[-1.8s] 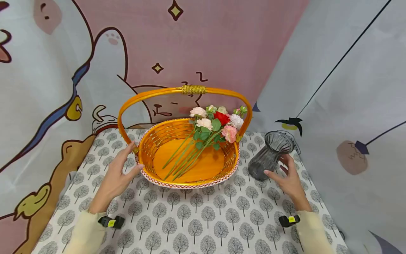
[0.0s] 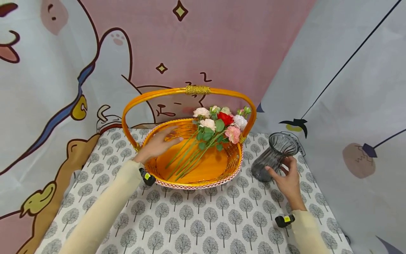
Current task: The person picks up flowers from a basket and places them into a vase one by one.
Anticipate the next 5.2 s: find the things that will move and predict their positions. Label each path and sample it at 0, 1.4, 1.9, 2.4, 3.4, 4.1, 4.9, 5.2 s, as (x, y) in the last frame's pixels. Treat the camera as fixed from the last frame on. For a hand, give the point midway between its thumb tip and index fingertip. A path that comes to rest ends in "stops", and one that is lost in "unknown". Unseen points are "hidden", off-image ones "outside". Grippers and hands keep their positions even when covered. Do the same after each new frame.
peach double-bloom flower stem: (202, 132) (202, 132) (202, 133) (201, 132) (201, 128) (204, 132) (221, 133) (232, 132)
left hand: (185, 132) (198, 145) (197, 145) (195, 144) (195, 139) (196, 147) (213, 151) (223, 148)

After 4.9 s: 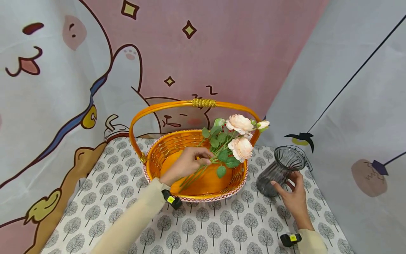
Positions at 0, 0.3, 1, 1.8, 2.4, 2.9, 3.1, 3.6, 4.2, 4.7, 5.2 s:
peach double-bloom flower stem: (226, 144) (238, 143) (259, 129) (281, 116) (287, 103) (296, 97) (292, 96) (291, 104) (290, 122) (289, 135) (290, 140)
left hand: (217, 161) (228, 159) (252, 144) (277, 132) (291, 118) (301, 111) (299, 109) (297, 117) (293, 132) (291, 146) (292, 150)

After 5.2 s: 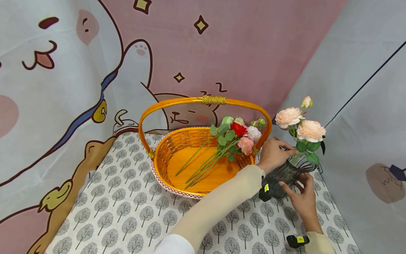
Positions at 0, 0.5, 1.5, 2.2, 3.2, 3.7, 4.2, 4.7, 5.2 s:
left hand: (302, 152) (302, 151) (290, 154) (264, 152) (223, 136) (212, 139) (206, 147) stops

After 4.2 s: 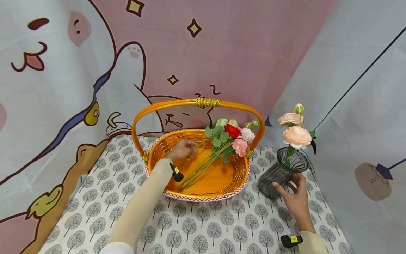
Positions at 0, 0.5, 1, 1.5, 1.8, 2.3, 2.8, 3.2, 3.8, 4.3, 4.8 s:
light green rose: (211, 134) (212, 133) (212, 133) (212, 131) (211, 131) (211, 130) (217, 135) (222, 140) (229, 148) (239, 151) (252, 150)
left hand: (201, 149) (200, 147) (201, 147) (202, 146) (202, 146) (201, 147) (203, 152) (207, 156) (213, 161) (222, 164) (234, 162)

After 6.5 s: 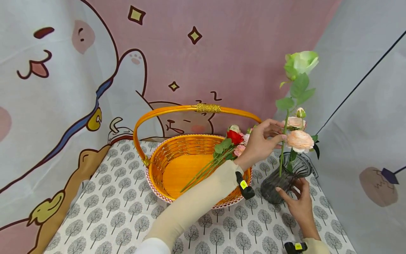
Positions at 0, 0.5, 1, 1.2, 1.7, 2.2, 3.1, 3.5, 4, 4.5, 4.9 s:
light green rose: (289, 109) (282, 101) (285, 111) (285, 117) (280, 128) (286, 134) (284, 145) stops
left hand: (291, 132) (290, 124) (291, 132) (292, 136) (290, 144) (292, 152) (290, 158) (286, 160) (278, 162) (258, 160) (240, 156)

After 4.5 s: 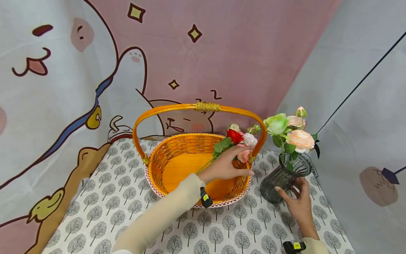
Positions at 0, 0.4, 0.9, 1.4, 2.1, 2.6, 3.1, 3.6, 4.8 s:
cream white rose: (234, 128) (234, 128) (234, 128) (234, 128) (230, 130) (221, 138) (221, 136) (223, 138) (233, 148)
left hand: (257, 159) (239, 155) (220, 154) (214, 164) (210, 162) (207, 160) (207, 157) (208, 158) (215, 166)

